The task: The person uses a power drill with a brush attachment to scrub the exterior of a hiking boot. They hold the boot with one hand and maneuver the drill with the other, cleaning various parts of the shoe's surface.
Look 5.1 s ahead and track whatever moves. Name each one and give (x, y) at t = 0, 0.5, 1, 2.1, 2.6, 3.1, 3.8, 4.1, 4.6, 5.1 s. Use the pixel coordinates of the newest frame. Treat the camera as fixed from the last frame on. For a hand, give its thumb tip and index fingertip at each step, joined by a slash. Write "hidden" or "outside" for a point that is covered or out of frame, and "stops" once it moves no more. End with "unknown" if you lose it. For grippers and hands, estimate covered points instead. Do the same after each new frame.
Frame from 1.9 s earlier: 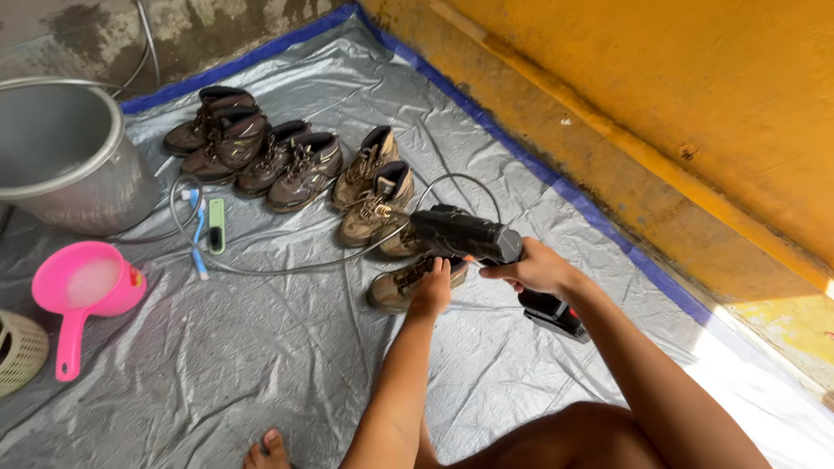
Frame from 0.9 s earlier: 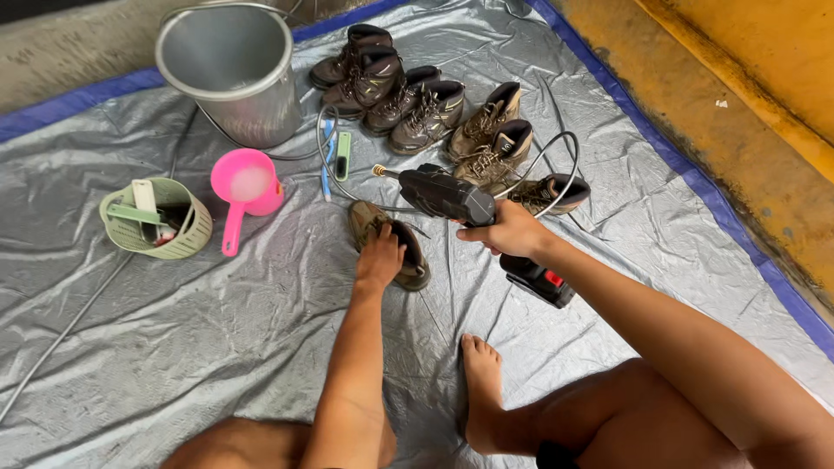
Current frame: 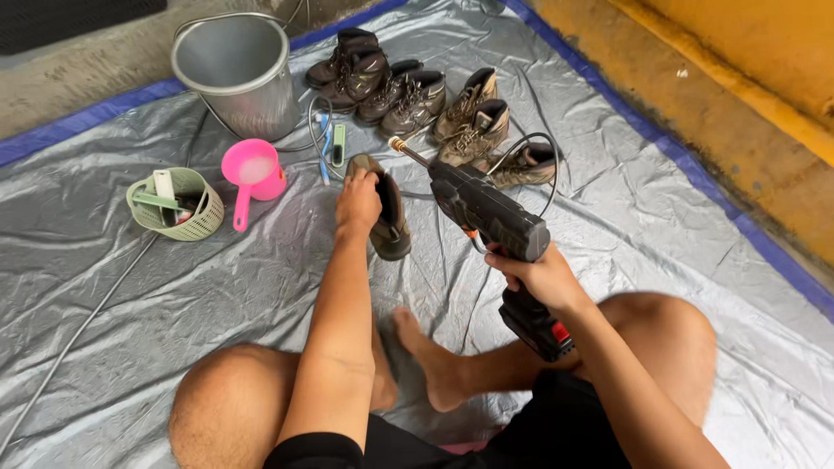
black cordless pressure washer gun: (493, 215) (479, 237) (463, 250) (443, 188) (432, 180) (429, 205) (457, 209) (461, 223) stops
olive-brown hiking boot: (382, 206) (373, 196) (384, 185) (363, 182) (354, 165) (346, 181) (363, 195) (363, 197) (363, 192) (340, 181)
left hand: (372, 193)/(374, 185) (364, 185)/(367, 181) (374, 178)/(389, 171) (363, 183)/(370, 170) (348, 168)/(358, 151) (335, 175)/(346, 158) (362, 205)/(366, 185) (366, 210)/(351, 207) (348, 218)/(371, 212) (340, 206)/(353, 209)
right hand: (487, 261)/(488, 255) (474, 283)/(489, 302) (472, 288)/(478, 280) (454, 221)/(461, 219) (442, 210)/(449, 204) (441, 239)/(454, 230) (473, 246)/(488, 244) (476, 256)/(494, 255) (472, 263)/(489, 265) (470, 262)/(481, 261)

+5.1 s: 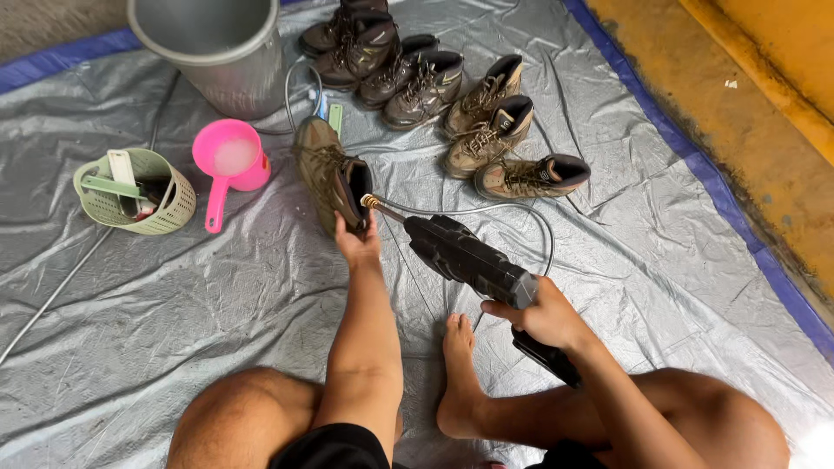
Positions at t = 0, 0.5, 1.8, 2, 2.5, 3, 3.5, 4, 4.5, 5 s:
black cordless pressure washer gun: (474, 261) (469, 248) (461, 208) (445, 203) (441, 235) (450, 244) (449, 259) (465, 279) (479, 296) (483, 266)
olive-brown hiking boot: (332, 177) (347, 129) (331, 121) (321, 125) (318, 134) (305, 140) (310, 148) (306, 159) (310, 156) (289, 146)
left hand: (331, 207)/(346, 209) (320, 170)/(329, 165) (275, 133)/(294, 127) (270, 138)/(288, 130) (264, 150)/(283, 143) (249, 158)/(271, 149) (258, 162)/(280, 159) (246, 156)/(274, 199) (267, 162)/(264, 175) (243, 133)/(243, 167)
right hand: (485, 313)/(497, 311) (477, 300)/(495, 301) (460, 257)/(463, 252) (454, 247)/(463, 233) (450, 275)/(459, 267) (456, 278)/(473, 291) (455, 297)/(473, 309) (465, 315)/(484, 336) (482, 336)/(494, 350) (485, 300)/(501, 327)

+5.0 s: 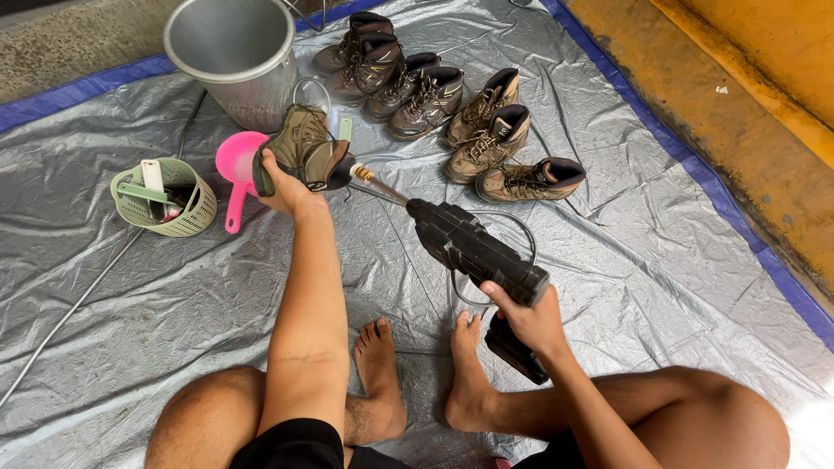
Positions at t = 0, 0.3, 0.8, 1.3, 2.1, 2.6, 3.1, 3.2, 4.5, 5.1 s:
black cordless pressure washer gun: (478, 253) (483, 257) (486, 258) (508, 269) (485, 254) (470, 225) (468, 225) (454, 223) (451, 221) (451, 230)
olive-brown hiking boot: (302, 150) (304, 143) (309, 151) (360, 157) (404, 156) (372, 165) (359, 160) (365, 163) (367, 158) (374, 164)
left hand: (262, 137)/(261, 169) (260, 134)/(262, 164) (270, 141)/(268, 165) (322, 165)/(334, 185) (372, 189)/(391, 181) (361, 186)/(371, 188) (347, 194)/(351, 199) (352, 190)/(358, 195) (402, 208)/(354, 160) (388, 211)/(357, 161)
right hand: (480, 284)/(496, 311) (487, 290)/(498, 314) (490, 289)/(501, 316) (508, 298)/(522, 324) (473, 299)/(479, 300) (463, 267)/(471, 271) (465, 269)/(469, 266) (451, 267)/(458, 266) (451, 265)/(458, 265) (458, 274)/(470, 277)

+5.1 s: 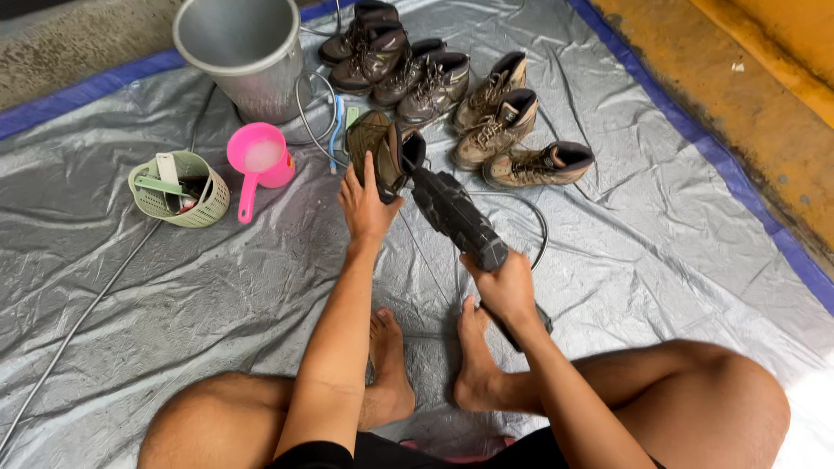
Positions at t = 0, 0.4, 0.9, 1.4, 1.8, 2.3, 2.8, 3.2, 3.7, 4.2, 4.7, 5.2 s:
black cordless pressure washer gun: (459, 219) (470, 224) (496, 230) (515, 240) (513, 246) (488, 233) (492, 226) (471, 224) (443, 253) (464, 245) (470, 251) (478, 246)
olive-brown hiking boot: (382, 155) (383, 151) (362, 137) (359, 138) (356, 138) (338, 140) (347, 169) (357, 198) (374, 232) (388, 207) stops
left hand: (397, 201)/(366, 152) (386, 200)/(372, 146) (353, 184)/(361, 140) (342, 181)/(358, 142) (344, 175)/(356, 139) (330, 173)/(340, 139) (335, 184)/(340, 155) (355, 227)/(339, 192) (372, 230)/(363, 205) (379, 199)/(379, 195) (370, 194)/(377, 193) (376, 213)/(382, 193)
right hand: (466, 263)/(478, 266) (480, 265)/(490, 265) (503, 275)/(507, 273) (518, 285)/(520, 283) (516, 291)/(521, 291) (495, 271)/(502, 269) (519, 269)/(527, 263) (493, 258)/(499, 246) (477, 288)/(476, 261) (486, 278)/(493, 266) (489, 287)/(501, 287) (494, 282)/(504, 278)

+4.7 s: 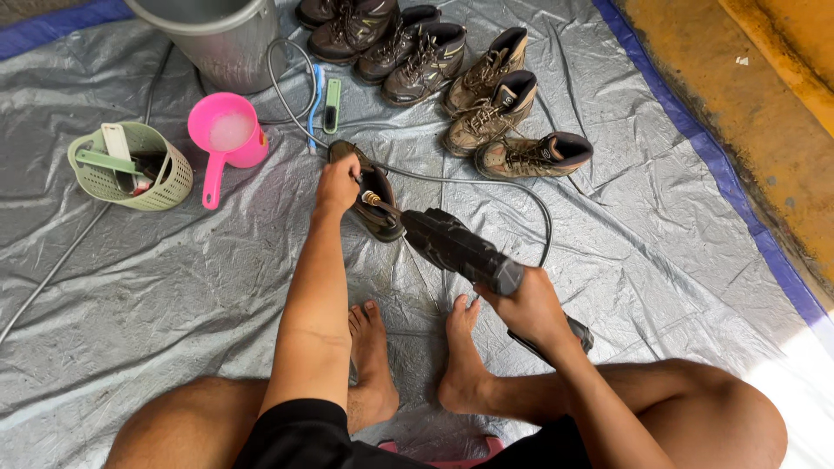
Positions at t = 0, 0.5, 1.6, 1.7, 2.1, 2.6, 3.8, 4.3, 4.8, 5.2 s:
black cordless pressure washer gun: (463, 251) (472, 248) (491, 258) (489, 260) (471, 281) (473, 286) (472, 286) (456, 259) (467, 263) (469, 273)
olive-brown hiking boot: (367, 191) (365, 192) (366, 189) (365, 191) (351, 169) (364, 153) (363, 151) (364, 146) (359, 142) (354, 144)
left hand: (351, 178)/(360, 177) (358, 200)/(365, 177) (393, 221)/(367, 171) (392, 222)/(367, 172) (379, 214)/(370, 168) (378, 214)/(388, 168) (377, 216)/(388, 171) (374, 211)/(386, 166) (368, 206)/(381, 162) (365, 209)/(373, 163)
right hand: (482, 293)/(495, 291) (489, 288)/(499, 283) (511, 306)/(524, 298) (506, 307)/(513, 275) (502, 322)/(502, 298) (512, 330)/(505, 301) (512, 315)/(505, 298) (503, 275)/(486, 257) (518, 294)/(501, 268) (519, 304)/(503, 283)

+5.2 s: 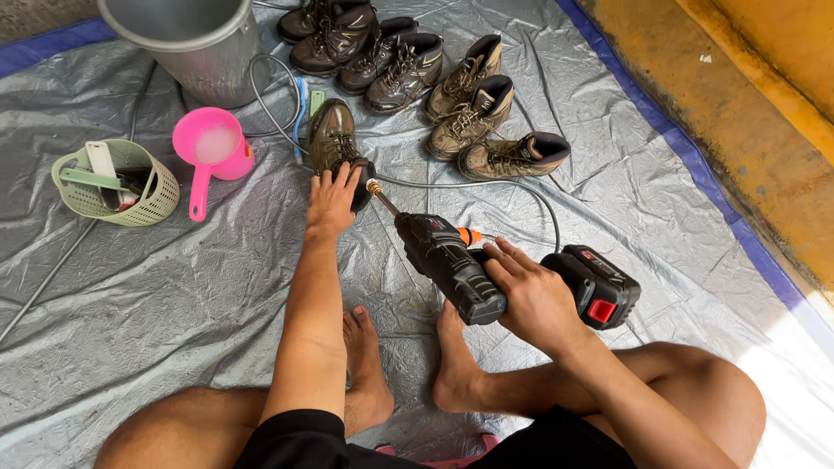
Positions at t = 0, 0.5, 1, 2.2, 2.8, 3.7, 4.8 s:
black cordless pressure washer gun: (453, 267) (448, 263) (436, 253) (414, 249) (412, 242) (467, 208) (460, 213)
olive-brown hiking boot: (339, 151) (344, 161) (355, 183) (362, 191) (360, 188) (348, 179) (346, 174)
left hand: (352, 214)/(358, 169) (358, 217)/(360, 168) (371, 226)/(366, 174) (356, 194)/(362, 177) (363, 190)/(377, 175) (358, 182)/(343, 175) (351, 168)/(336, 177)
right hand: (503, 294)/(487, 274) (493, 288)/(484, 273) (490, 284)/(470, 260) (452, 273)/(438, 254) (440, 271)/(434, 253) (493, 245)/(511, 239) (461, 252)/(472, 243)

